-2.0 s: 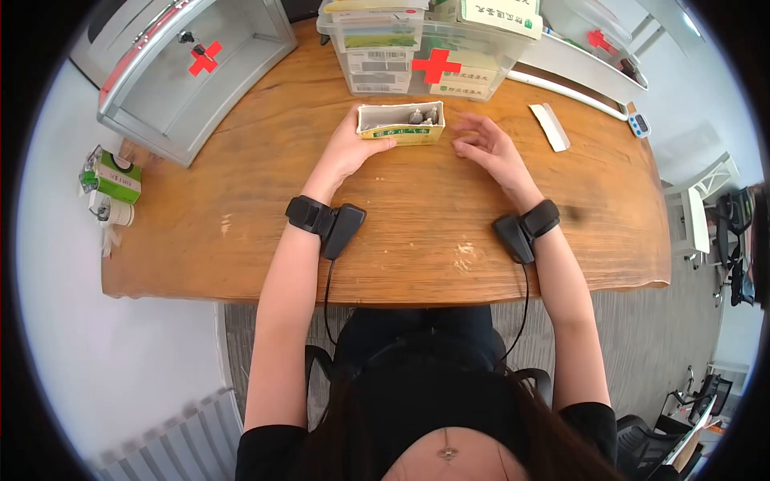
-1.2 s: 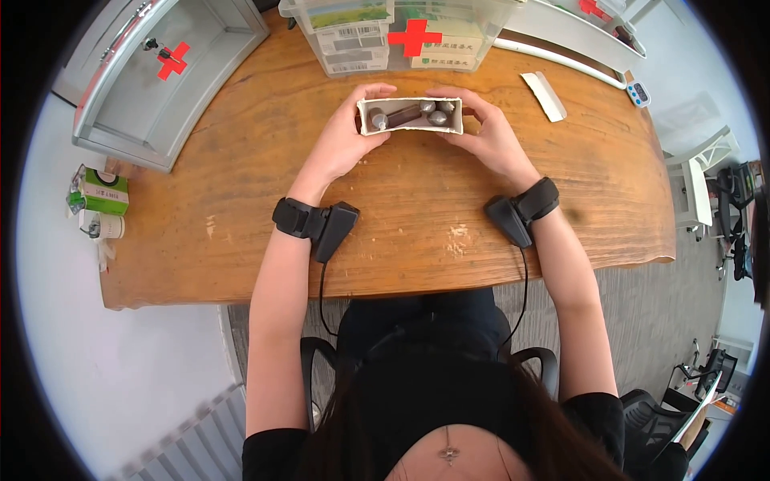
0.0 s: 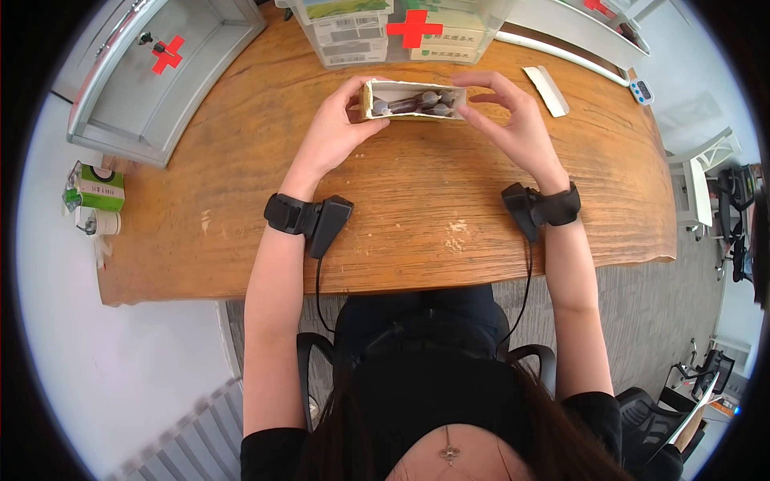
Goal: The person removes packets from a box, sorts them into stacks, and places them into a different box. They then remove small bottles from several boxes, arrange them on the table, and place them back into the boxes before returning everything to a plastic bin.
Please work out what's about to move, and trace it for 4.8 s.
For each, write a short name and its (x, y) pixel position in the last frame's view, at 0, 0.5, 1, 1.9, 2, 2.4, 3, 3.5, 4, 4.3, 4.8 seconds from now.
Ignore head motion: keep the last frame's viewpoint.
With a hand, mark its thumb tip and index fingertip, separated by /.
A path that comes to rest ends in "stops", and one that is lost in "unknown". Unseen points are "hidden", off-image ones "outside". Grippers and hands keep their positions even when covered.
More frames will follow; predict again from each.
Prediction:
small open yellow box of vials: (414, 101) (416, 99) (419, 103) (419, 109) (418, 105) (417, 101) (404, 102) (402, 104) (406, 110) (415, 111) (420, 117)
left hand: (386, 122)/(385, 84) (395, 122)/(391, 83) (405, 129)/(395, 84) (397, 128)/(400, 88) (397, 128)/(399, 87) (399, 126)/(389, 84) (398, 123)/(389, 83) (399, 118)/(388, 70) (359, 108)/(375, 97) (376, 118)/(397, 98) (374, 125)/(393, 112)
right hand: (461, 110)/(455, 81) (475, 103)/(477, 93) (469, 109)/(476, 101) (466, 120)/(472, 111) (467, 119)/(475, 109) (490, 105)/(491, 98) (528, 115)/(527, 99) (449, 115)/(444, 74) (447, 125)/(445, 89) (452, 129)/(453, 95) (454, 130)/(456, 99)

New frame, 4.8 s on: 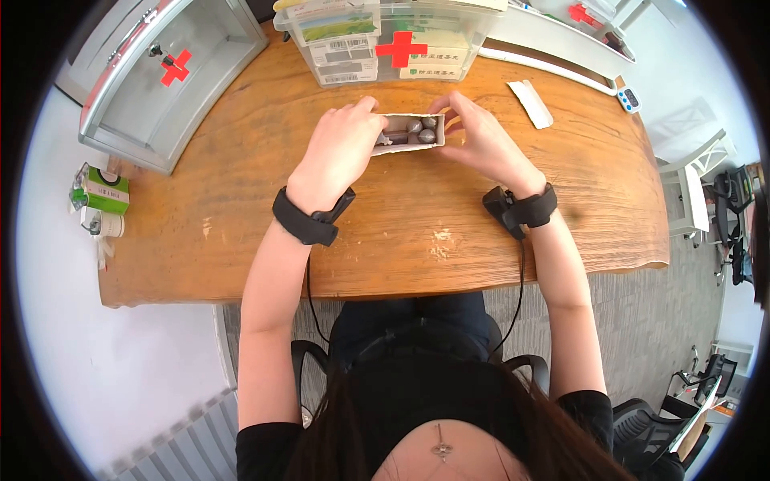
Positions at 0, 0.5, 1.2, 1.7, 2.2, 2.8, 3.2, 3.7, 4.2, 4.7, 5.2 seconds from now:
small open yellow box of vials: (403, 132) (396, 125) (274, 100) stops
green and white medicine box: hidden outside outside outside outside outside outside outside (398, 131) (370, 125) (373, 123)
green and white medicine box with loose flap: (440, 30) (440, 30) (440, 30) (440, 30) (439, 27) (440, 24) (466, 2) (471, 10) (498, 25) (492, 115) (454, 128)
left hand: (363, 141)/(381, 128) (370, 142)/(380, 97) (260, 117)/(250, 84) (263, 91)/(253, 47) outside outside unknown
right hand: (437, 144)/(438, 114) (434, 137)/(434, 105) (516, 53)/(522, 25) (484, 23)/outside (485, 9)/outside (495, 15)/outside (530, 18)/outside (542, 36)/(545, 1) (564, 63)/(577, 37) (564, 154)/(575, 130) (507, 157)/(504, 138)

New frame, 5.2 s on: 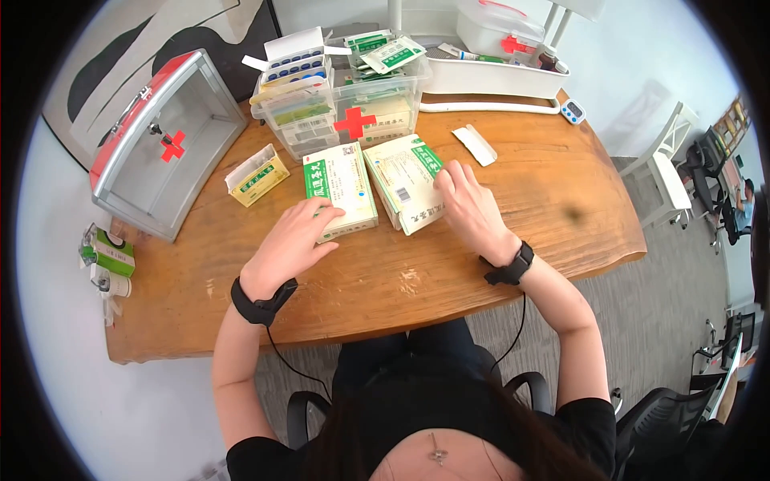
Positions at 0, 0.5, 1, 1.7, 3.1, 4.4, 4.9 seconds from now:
bunch of green and white packets: (383, 58) (383, 58) (394, 55) (380, 62) (389, 65) (377, 21) (357, 86)
left hand: (332, 245)/(340, 212) (367, 136)/(373, 106) (392, 71)/(394, 25) (369, 62)/(373, 33) (384, 86)/(393, 46) (382, 12)/outside (359, 96)/(398, 32)
right hand: (451, 197)/(443, 182) (436, 230)/(432, 192) (454, 230)/(450, 203) (454, 206)/(446, 186) (465, 199)/(458, 181) (462, 188)/(459, 175) (439, 210)/(431, 195)

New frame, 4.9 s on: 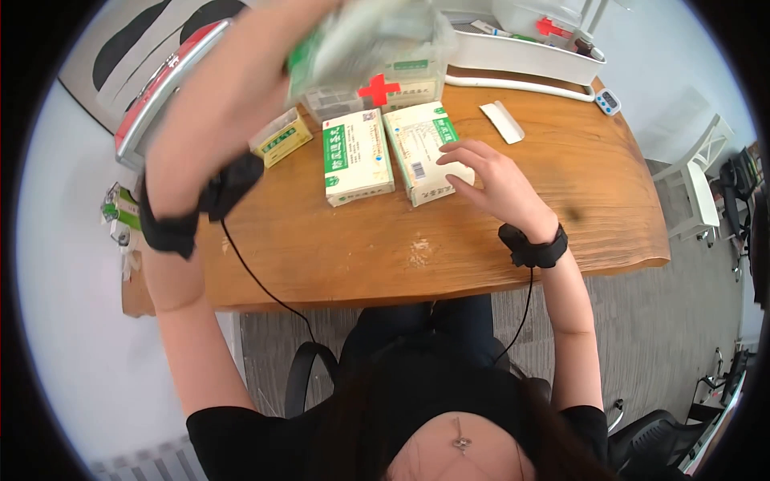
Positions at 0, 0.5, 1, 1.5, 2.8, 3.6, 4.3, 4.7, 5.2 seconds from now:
bunch of green and white packets: (355, 42) (307, 169) (297, 172) stops
bunch of green, white and blue packets: (403, 35) (403, 35) (403, 35) (403, 35) (406, 46) (406, 46) (348, 105) (294, 176) (311, 195)
left hand: (355, 51)/outside (292, 189)/(320, 146) (310, 201)/(325, 128) (421, 14)/outside (406, 69)/(407, 38) (402, 61)/(394, 49) outside (284, 191)/(288, 161) (303, 208)/(310, 189)
right hand: (453, 179)/(446, 164) (442, 177)/(435, 159) (450, 188)/(444, 158) (493, 171)/(487, 148) (514, 165)/(508, 145) (513, 163)/(507, 148) (521, 150)/(511, 137) (438, 180)/(426, 165) (410, 190)/(418, 129)

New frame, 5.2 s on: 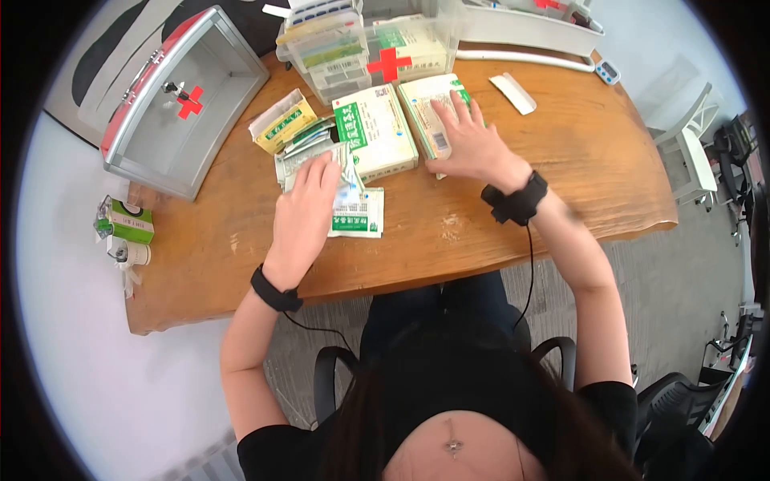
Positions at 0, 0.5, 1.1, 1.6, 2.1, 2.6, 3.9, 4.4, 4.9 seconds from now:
green and white medicine box: (375, 132) (375, 132) (374, 132) (403, 111) (423, 116) (434, 119) (429, 124) stops
green and white medicine box with loose flap: (440, 120) (501, 117) (509, 119) stops
bunch of green and white packets: (306, 144) (306, 144) (306, 144) (306, 144) (306, 144) (306, 147) (336, 149) (337, 152) (334, 168)
bunch of green, white and blue packets: (331, 177) (330, 177) (331, 174) (339, 176) (335, 176) (335, 176) (359, 205) (358, 199) (370, 132)
left hand: (323, 192)/(330, 170) (337, 216)/(321, 169) (349, 244)/(344, 174) (347, 227)/(350, 174) (318, 203)/(297, 150) (311, 163)/(298, 137) (340, 168)/(341, 111) (324, 167)/(349, 118) (319, 150)/(335, 123)
right hand: (433, 165)/(436, 102) (498, 162)/(502, 104) (383, 128)/(390, 131) (418, 119)/(431, 97) (453, 117)/(454, 96) (460, 133)/(472, 92) (377, 218)/(341, 198) (379, 196)/(347, 181) (390, 144)/(384, 118)

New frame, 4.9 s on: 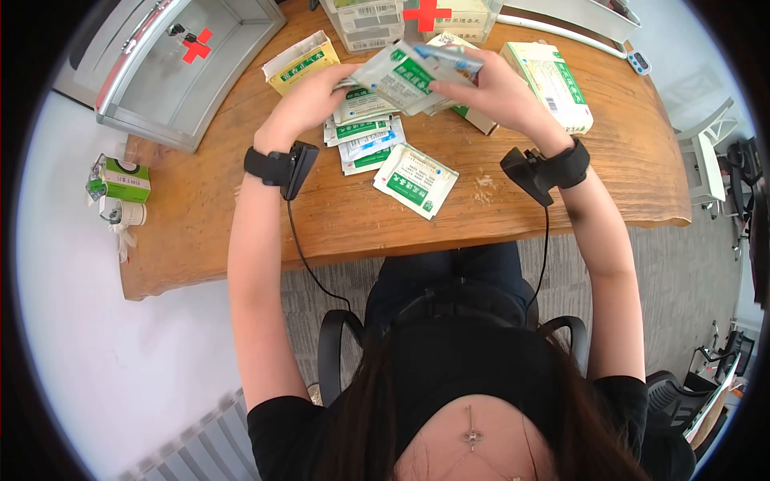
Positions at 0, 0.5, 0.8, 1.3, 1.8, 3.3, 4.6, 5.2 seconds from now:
green and white medicine box with loose flap: (549, 87) (549, 87) (549, 87) (549, 87) (549, 87) (549, 87) (546, 116) (520, 101)
bunch of green, white and blue packets: (411, 76) (381, 67) (368, 85) (381, 75) (376, 72) (425, 66) stops
left hand: (344, 94)/(364, 67) (366, 116)/(348, 67) (361, 108)/(345, 39) (364, 90)/(356, 53) (357, 86)/(342, 48) (427, 183)/(448, 121) (538, 74)/(513, 49) (479, 43)/(487, 45)
right hand: (433, 90)/(426, 63) (403, 77)/(379, 48) (397, 98)/(364, 65) (393, 91)/(382, 62) (382, 91)/(382, 59) (522, 122)/(534, 83) (626, 108)/(582, 101) (621, 135)/(616, 81)

